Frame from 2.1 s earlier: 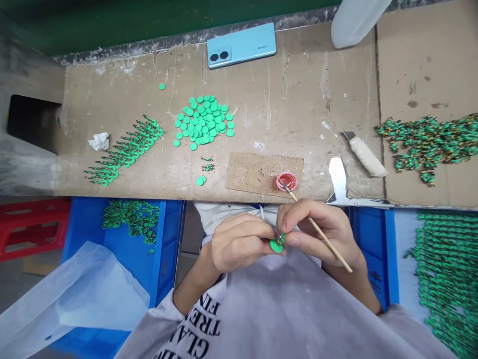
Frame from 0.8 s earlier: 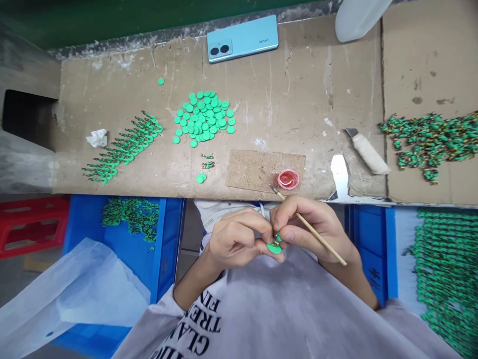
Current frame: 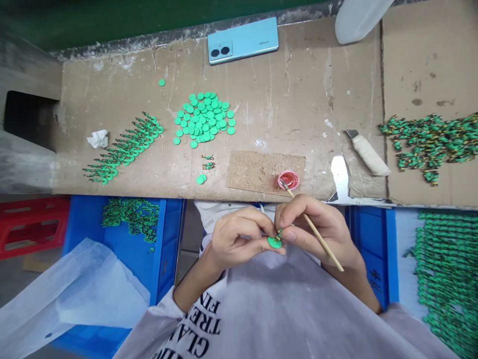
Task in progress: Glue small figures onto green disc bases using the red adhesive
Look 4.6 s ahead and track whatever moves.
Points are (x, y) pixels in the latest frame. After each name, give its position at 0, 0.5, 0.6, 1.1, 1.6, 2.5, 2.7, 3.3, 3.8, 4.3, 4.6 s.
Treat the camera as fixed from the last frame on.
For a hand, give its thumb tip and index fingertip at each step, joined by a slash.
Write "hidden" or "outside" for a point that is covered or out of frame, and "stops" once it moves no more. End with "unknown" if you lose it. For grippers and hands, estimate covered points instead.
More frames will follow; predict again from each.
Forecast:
wooden glue applicator stick: (314, 228) (338, 225) (338, 226) (347, 230) (356, 209) (351, 184) (347, 187) (340, 186) (336, 185) stops
small green and gold figure: (279, 234) (297, 229) (296, 228) (306, 228) (315, 199) (323, 169) (318, 172) (313, 173) (313, 171) (308, 174) (308, 171)
green disc base: (274, 242) (273, 239) (272, 238) (258, 212) (185, 169) stops
green disc base: (203, 178) (203, 178) (203, 178) (203, 178) (203, 178) (219, 178) (221, 178) (217, 178) stops
left hand: (286, 252)/(253, 249) (271, 243)/(274, 244) (274, 245)/(272, 249) (261, 224)/(260, 229) (180, 175)/(187, 174) (207, 178)/(212, 174) (219, 180)/(224, 179) (214, 185)/(222, 182) (204, 145)/(206, 139) (211, 137)/(213, 133) (212, 137)/(211, 138)
right hand: (280, 235)/(284, 231) (303, 233)/(307, 225) (303, 232)/(307, 226) (304, 231)/(310, 226) (319, 197)/(325, 196) (322, 175)/(322, 173) (320, 178)/(318, 176) (313, 181)/(313, 177) stops

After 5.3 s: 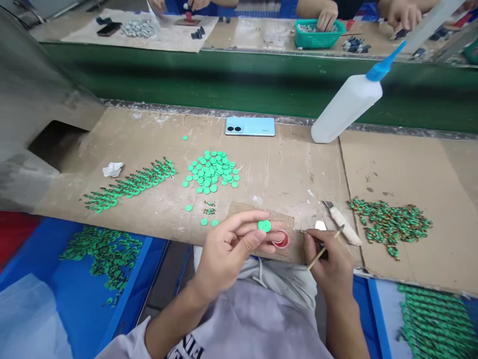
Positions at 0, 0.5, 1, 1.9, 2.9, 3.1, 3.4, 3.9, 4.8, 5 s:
wooden glue applicator stick: (326, 247) (325, 248) (326, 249) (348, 270) (312, 239) (309, 238) (310, 239) (342, 285) (321, 290) (318, 293)
green disc base: (264, 226) (257, 236) (252, 242) (256, 267) (255, 253) (255, 254) (255, 255) (257, 255) (261, 263) (261, 263)
left hand: (268, 229)/(270, 218) (270, 244)/(254, 234) (265, 247)/(254, 241) (265, 274)/(266, 261) (261, 260)/(263, 248) (261, 261)/(263, 250) (261, 262)/(263, 252) (264, 262)/(267, 249) (270, 270)/(268, 259) (267, 266)/(268, 258)
right hand: (306, 236)/(304, 235) (306, 236)/(305, 235) (307, 237)/(306, 236) (334, 250)/(321, 231) (291, 234)/(286, 239) (289, 233)/(284, 238) (289, 234)/(285, 238) (299, 269)/(293, 264) (285, 276)/(278, 278) (283, 275)/(275, 276)

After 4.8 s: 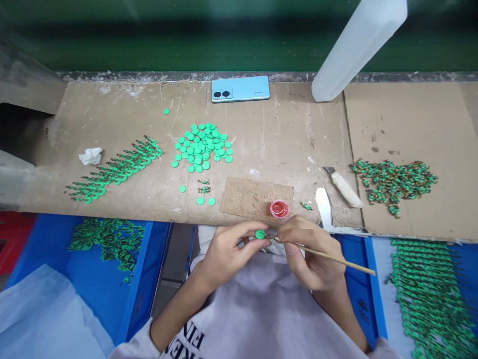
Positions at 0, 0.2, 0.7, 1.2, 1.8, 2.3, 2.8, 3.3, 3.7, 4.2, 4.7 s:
wooden glue applicator stick: (321, 253) (318, 256) (321, 273) (324, 274) (296, 260) (382, 273) (327, 212) (340, 224) (317, 257) (306, 250) (314, 251)
small green and gold figure: (306, 205) (306, 205) (306, 205) (306, 205) (306, 205) (306, 205) (306, 201) (314, 209) (279, 245) (273, 238) (279, 250)
green disc base: (260, 234) (260, 234) (261, 236) (259, 236) (261, 239) (256, 233) (262, 232) (263, 231) (263, 235) (265, 235) (270, 252)
left hand: (269, 240)/(267, 230) (266, 237)/(267, 229) (267, 236)/(268, 232) (266, 241)/(267, 232) (256, 238)/(269, 236) (269, 239)/(264, 233) (267, 227)/(270, 228) (269, 233)/(270, 224) (268, 231)/(270, 231) (271, 243)/(276, 228) (272, 254)/(279, 248)
right hand: (285, 244)/(278, 247) (282, 243)/(274, 245) (278, 251)/(275, 257) (282, 253)/(273, 256) (265, 245)/(276, 263) (346, 248)/(325, 235) (307, 207)/(304, 198) (312, 214)/(313, 212) (282, 249)/(284, 251) (280, 244)/(273, 242) (286, 251)/(281, 255)

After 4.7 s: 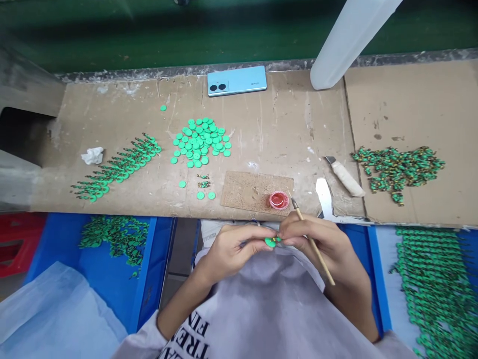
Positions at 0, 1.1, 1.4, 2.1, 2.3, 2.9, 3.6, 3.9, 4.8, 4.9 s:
wooden glue applicator stick: (311, 239) (314, 245) (315, 246) (313, 245) (313, 245) (311, 243) (314, 245) (315, 247) stops
small green and gold figure: (277, 239) (282, 257) (282, 260) (281, 258) (279, 256) (278, 252) (281, 253) (281, 255) stops
green disc base: (270, 242) (275, 264) (275, 267) (275, 266) (274, 264) (274, 263) (278, 264) (277, 266) stops
left hand: (271, 244)/(278, 238) (277, 271)/(269, 266) (278, 273)/(266, 264) (277, 268)/(256, 261) (276, 265)/(251, 263) (279, 261)/(244, 264) (280, 265)/(258, 269) (278, 263)/(257, 270) (278, 269)/(249, 271) (278, 271)/(250, 271)
right hand: (284, 240)/(279, 244) (289, 257)/(285, 261) (291, 261)/(285, 265) (287, 258)/(282, 261) (284, 256)/(280, 256) (278, 250)/(280, 247) (281, 251)/(281, 249) (280, 255)/(284, 249) (285, 260)/(289, 255) (284, 262)/(291, 255)

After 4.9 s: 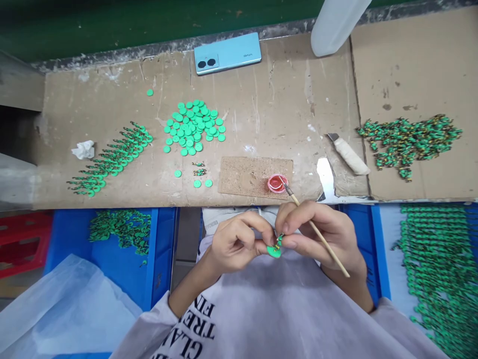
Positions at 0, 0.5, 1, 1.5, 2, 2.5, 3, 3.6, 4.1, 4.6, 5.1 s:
left hand: (276, 253)/(248, 255) (278, 253)/(253, 256) (277, 250)/(250, 259) (272, 247)/(247, 262) (286, 256)/(253, 251) (276, 246)/(254, 257) (281, 247)/(260, 247) (287, 254)/(268, 250) (278, 243)/(268, 255) (276, 243)/(251, 253) (289, 255)/(252, 249)
right hand: (281, 245)/(287, 238) (281, 243)/(285, 239) (281, 244)/(284, 239) (279, 243)/(284, 237) (280, 236)/(284, 232) (278, 239)/(283, 235) (277, 234)/(282, 233) (277, 230)/(282, 231) (276, 228)/(281, 229) (275, 230)/(282, 230) (279, 231)/(284, 227)

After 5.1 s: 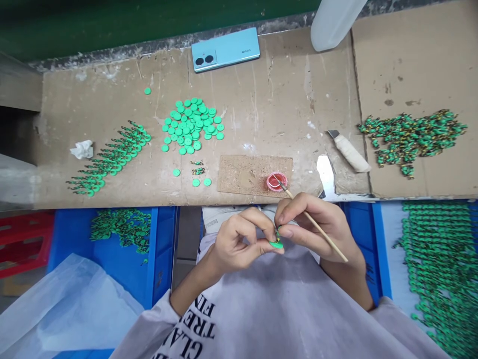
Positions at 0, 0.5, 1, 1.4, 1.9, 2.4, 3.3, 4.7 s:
wooden glue applicator stick: (313, 221) (318, 228) (316, 228) (319, 233) (317, 240) (315, 242) (301, 237) (300, 233)
small green and gold figure: (277, 234) (283, 243) (282, 244) (273, 232) (279, 229) (274, 230) (268, 224) (268, 219)
green disc base: (276, 245) (281, 254) (283, 256) (275, 246) (277, 241) (274, 244) (268, 238) (268, 231)
left hand: (288, 254)/(250, 248) (292, 271)/(251, 260) (294, 265)/(251, 263) (287, 255)/(244, 256) (283, 250)/(253, 251) (285, 258)/(243, 252) (270, 242)/(265, 252) (265, 231)/(259, 247)
right hand: (277, 230)/(283, 225) (285, 238)/(288, 235) (283, 239)/(285, 236) (284, 251)/(287, 245) (283, 245)/(281, 245) (281, 245)/(278, 247) (271, 238)/(269, 241) (271, 231)/(268, 236)

